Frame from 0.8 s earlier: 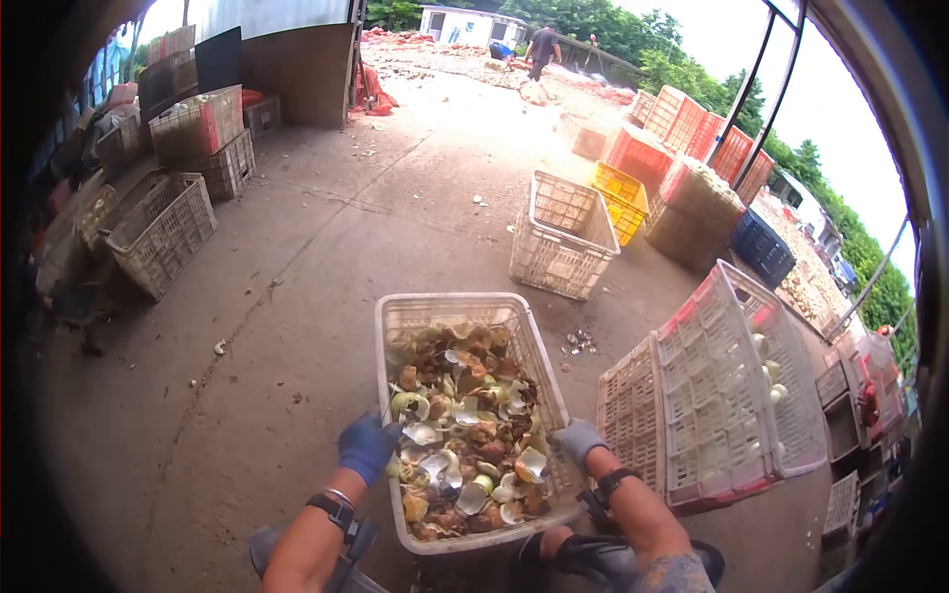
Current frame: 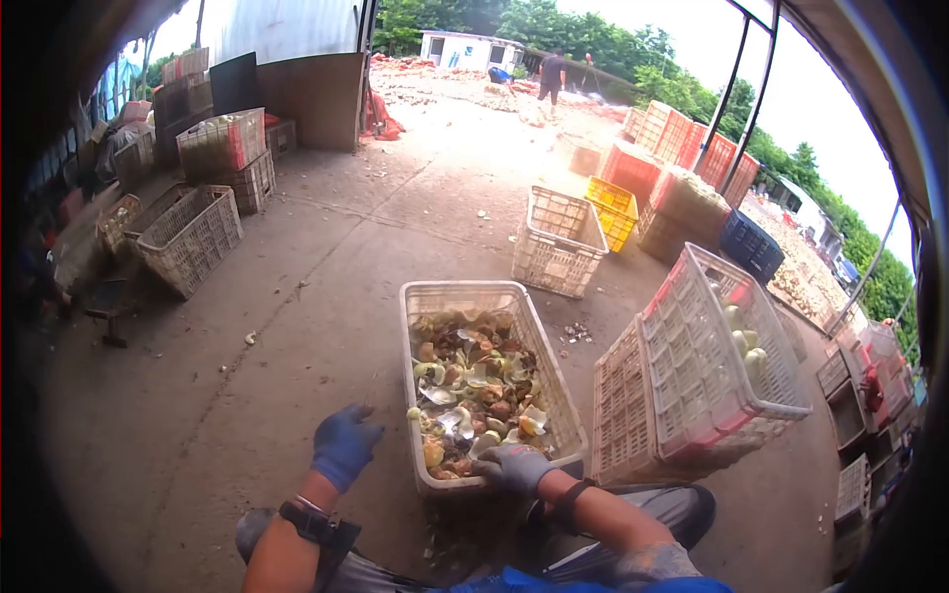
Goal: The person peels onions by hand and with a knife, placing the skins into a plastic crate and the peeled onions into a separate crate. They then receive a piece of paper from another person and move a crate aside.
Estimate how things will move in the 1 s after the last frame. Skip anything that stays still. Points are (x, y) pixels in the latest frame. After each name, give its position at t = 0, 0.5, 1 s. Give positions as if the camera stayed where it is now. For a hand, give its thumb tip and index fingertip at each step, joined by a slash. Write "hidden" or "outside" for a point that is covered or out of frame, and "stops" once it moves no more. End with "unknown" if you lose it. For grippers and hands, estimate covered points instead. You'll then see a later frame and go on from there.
small curved knife: hidden (292, 416) (269, 441)
left hand: (378, 426)/(369, 411) (308, 415)/(300, 394) (285, 441)/(277, 416)
right hand: (479, 464)/(485, 465) (482, 470)/(480, 463) (490, 481)/(474, 456)

